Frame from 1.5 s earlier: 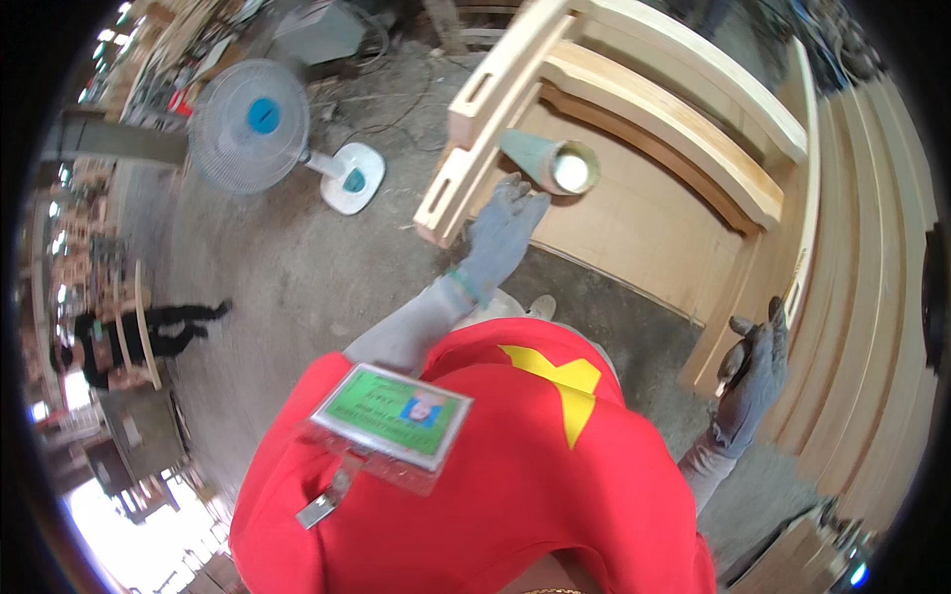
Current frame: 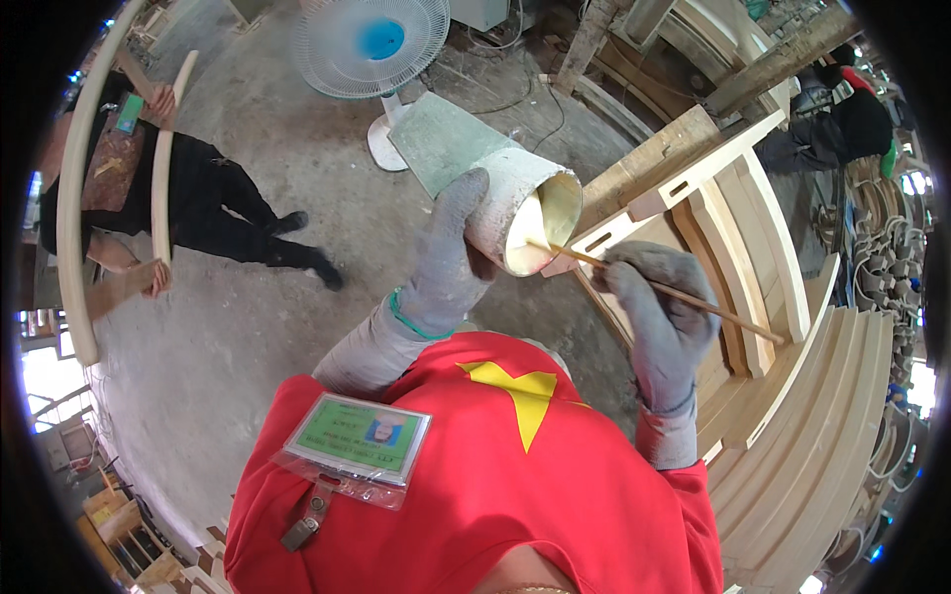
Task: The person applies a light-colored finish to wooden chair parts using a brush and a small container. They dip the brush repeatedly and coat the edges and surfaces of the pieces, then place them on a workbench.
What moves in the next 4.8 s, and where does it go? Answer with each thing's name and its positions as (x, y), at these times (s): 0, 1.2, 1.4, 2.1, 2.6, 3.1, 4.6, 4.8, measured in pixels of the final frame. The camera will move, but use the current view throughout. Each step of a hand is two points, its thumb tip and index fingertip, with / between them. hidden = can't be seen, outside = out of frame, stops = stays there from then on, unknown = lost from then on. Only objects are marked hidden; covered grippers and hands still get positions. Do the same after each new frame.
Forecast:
glue cup with green flat handle: (502, 193) (564, 192) (527, 207) (473, 254) (475, 257) (474, 259) (509, 233) (535, 245)
thin wooden brush: (657, 288) (694, 300) (687, 240) (652, 220) (663, 217) (638, 222) (687, 241) (696, 313)
left hand: (465, 175)/(519, 159) (540, 193)/(547, 161) (546, 235)/(528, 186) (505, 283)/(483, 233) (495, 283)/(476, 241) (506, 287)/(488, 236) (471, 206)/(521, 203) (511, 218)/(560, 215)
right hand: (621, 273)/(629, 252) (687, 295)/(697, 276) (691, 237)/(687, 228) (633, 222)/(629, 218) (645, 217)/(644, 214) (616, 227)/(618, 224) (670, 242)/(671, 230) (681, 312)/(692, 292)

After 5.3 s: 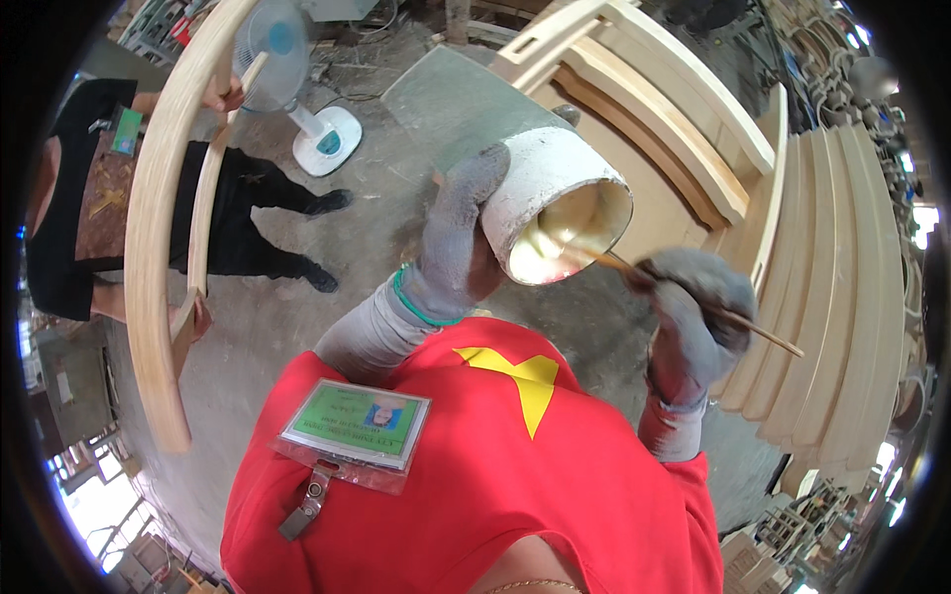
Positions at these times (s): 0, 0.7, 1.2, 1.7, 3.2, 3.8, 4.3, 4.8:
glue cup with green flat handle: (535, 186) (719, 271) (675, 226) (626, 202) (593, 185) (600, 200) (608, 235) (479, 248)
thin wooden brush: (681, 296) (744, 412) (757, 395) (730, 388) (729, 360) (744, 338) (726, 390) (752, 299)
left hand: (491, 158)/(549, 137) (696, 231)/(738, 232) (666, 188)/(692, 203) (614, 164)/(642, 181) (575, 149)/(607, 163) (581, 161)/(613, 172) (620, 258)/(618, 203) (511, 295)/(472, 203)
right hand: (668, 306)/(687, 275) (731, 405)/(747, 401) (765, 394)/(763, 391) (727, 370)/(726, 375) (722, 341)/(718, 353) (729, 329)/(727, 339) (719, 388)/(720, 382) (744, 292)/(744, 282)

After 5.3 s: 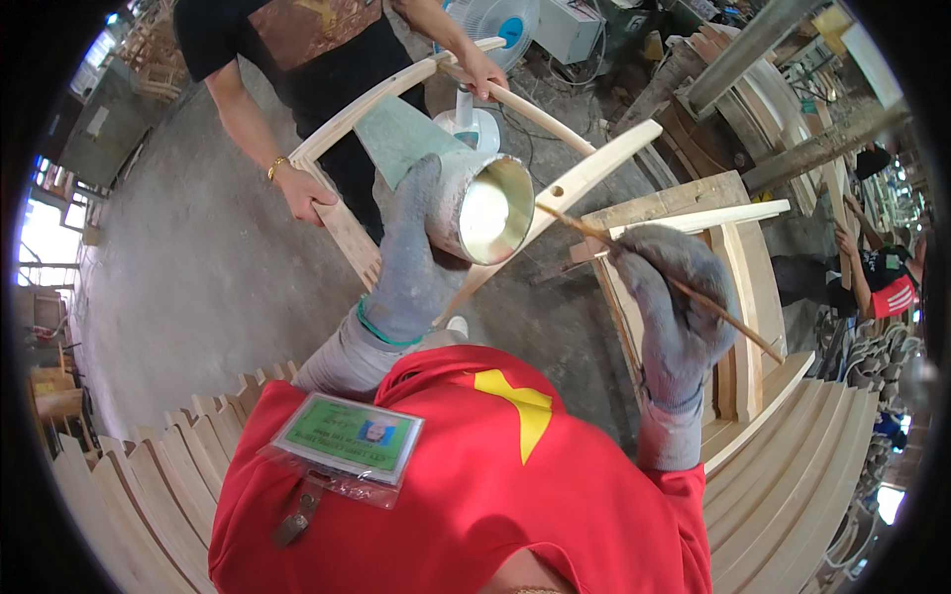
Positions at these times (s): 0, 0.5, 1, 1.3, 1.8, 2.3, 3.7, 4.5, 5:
glue cup with green flat handle: (467, 196) (425, 194) (449, 208) (423, 191) (434, 178) (429, 211) (434, 227) (418, 219) (349, 249)
thin wooden brush: (661, 276) (595, 206) (582, 202) (548, 268) (578, 226) (623, 178) (581, 208) (534, 190) (511, 239)
left hand: (498, 248)/(458, 156) (404, 194)/(419, 160) (479, 238)/(426, 184) (418, 201)/(408, 180) (398, 176)/(420, 153) (407, 200)/(433, 183) (433, 227)/(443, 206) (438, 233)/(411, 197) (328, 258)/(333, 208)
right hand: (627, 272)/(645, 244) (565, 212)/(572, 187) (539, 207)/(546, 193) (545, 278)/(540, 260) (577, 230)/(581, 216) (618, 175)/(613, 170) (553, 216)/(564, 218) (502, 201)/(505, 181) (515, 263)/(517, 248)

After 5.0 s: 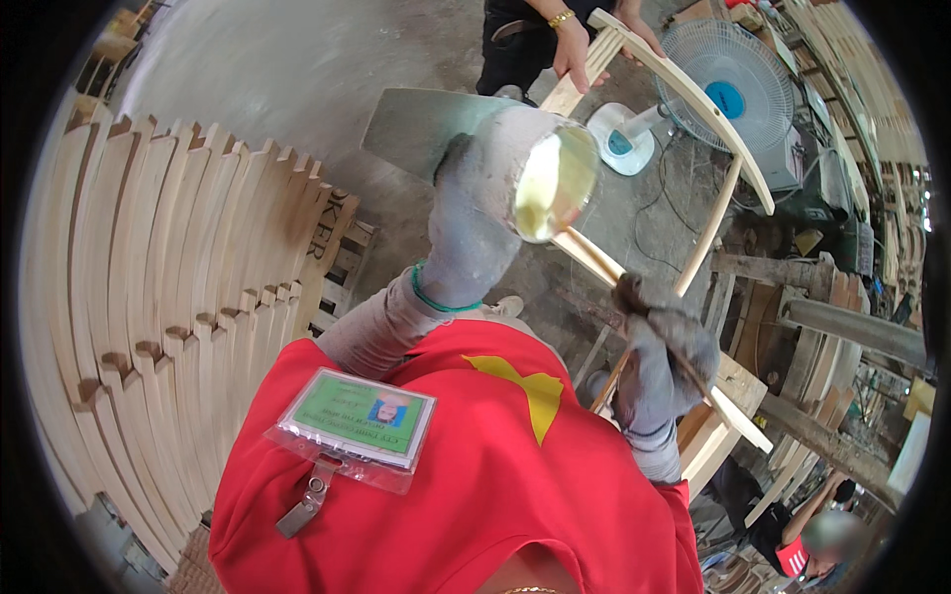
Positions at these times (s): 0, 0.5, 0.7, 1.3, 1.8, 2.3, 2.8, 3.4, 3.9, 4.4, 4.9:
glue cup with green flat handle: (513, 168) (458, 126) (435, 119) (433, 138) (436, 141) (431, 139) (432, 138) (425, 123) (456, 99) (479, 63) (491, 55)
thin wooden brush: (645, 318) (576, 270) (573, 205) (560, 203) (559, 206) (536, 190) (542, 193) (578, 202) (515, 173) (548, 163) (632, 75)
left hand: (490, 158)/(534, 115) (407, 127)/(449, 97) (473, 147)/(453, 84) (451, 161)/(441, 116) (454, 161)/(445, 118) (427, 128)/(449, 113) (444, 142)/(451, 116) (444, 146)/(437, 98) (435, 94)/(461, 80) (433, 40)/(495, 43) (452, 36)/(500, 38)
right hand: (625, 337)/(643, 331) (584, 294)/(606, 285) (585, 206)/(590, 201) (551, 193)/(556, 191) (542, 197)/(551, 195) (510, 182)/(522, 186) (516, 188)/(528, 190) (571, 192)/(574, 191) (498, 183)/(507, 166) (526, 176)/(544, 161) (665, 73)/(651, 70)

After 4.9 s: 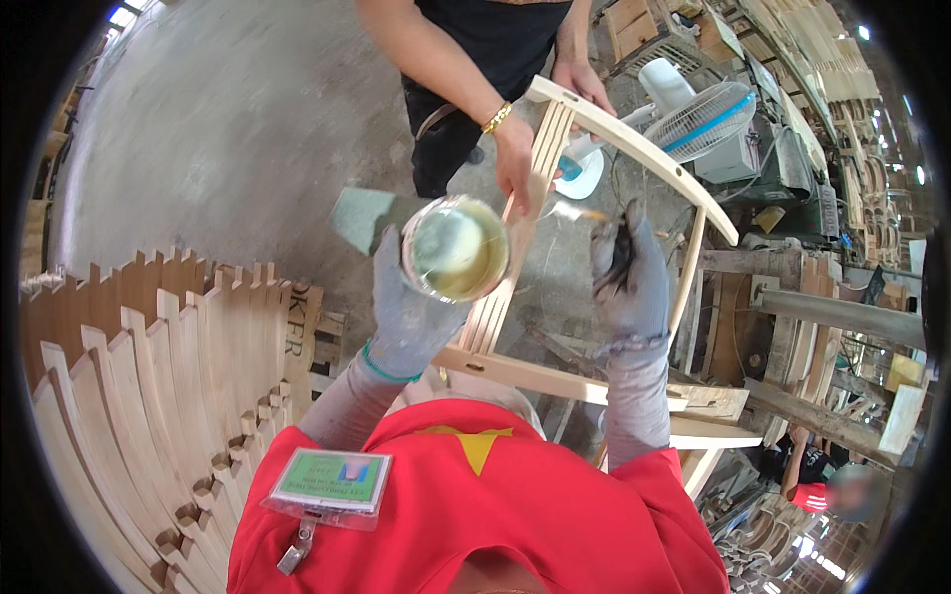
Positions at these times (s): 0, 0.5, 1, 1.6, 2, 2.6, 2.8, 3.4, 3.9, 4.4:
glue cup with green flat handle: (443, 245) (389, 304) (403, 311) (406, 308) (406, 269) (498, 224) (471, 223) (499, 215) (520, 207) (485, 217)
thin wooden brush: (606, 220) (616, 99) (615, 93) (601, 80) (640, 97) (659, 290) (579, 349) (631, 386) (658, 289) (748, 185)
left hand: (389, 232)/(447, 207) (424, 322)/(383, 282) (435, 331)/(397, 291) (447, 327)/(405, 289) (443, 296)/(402, 239) (508, 233)/(503, 173) (421, 246)/(453, 181) (456, 232)/(481, 168) (541, 232)/(509, 178) (524, 239)/(508, 174)
right hand: (645, 214)/(628, 210) (636, 94)/(632, 97) (609, 83)/(612, 82) (587, 70)/(603, 76) (624, 92)/(624, 91) (618, 282)/(634, 266) (574, 384)/(582, 368) (605, 404)/(638, 394) (692, 295)/(679, 287) (753, 172)/(749, 174)

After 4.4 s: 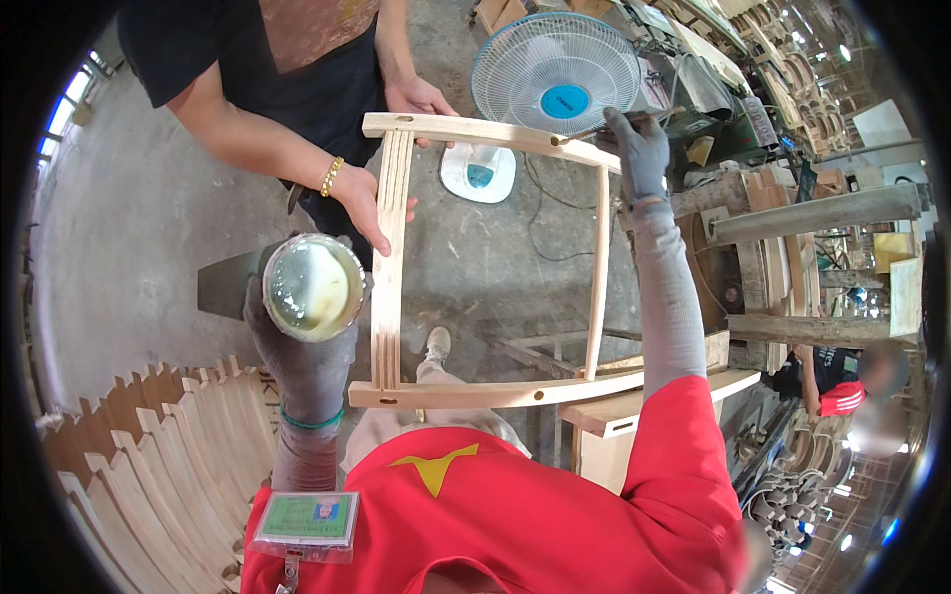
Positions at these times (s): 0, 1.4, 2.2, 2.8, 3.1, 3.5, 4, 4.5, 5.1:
glue cup with green flat handle: (305, 288) (235, 372) (454, 470) (636, 443) (604, 407) (614, 405) (639, 429) (667, 472) (676, 488)
thin wooden brush: (615, 125) (634, 148) (729, 532) (682, 584) (648, 586) (615, 566) (621, 571) (619, 561) (636, 592)
left hand: (358, 289)/(302, 246) (285, 358)/(213, 331) (489, 468)/(459, 454) (622, 459)/(649, 429) (592, 429)/(617, 389) (590, 422)/(636, 398) (636, 454)/(650, 400) (658, 482)/(685, 458) (690, 492)/(690, 471)
right hand: (613, 108)/(613, 113) (615, 133)/(616, 129) (733, 530)/(733, 527) (682, 580)/(689, 577) (641, 581)/(650, 576) (600, 561)/(623, 559) (611, 563)/(628, 565) (610, 557)/(623, 557) (635, 583)/(648, 585)

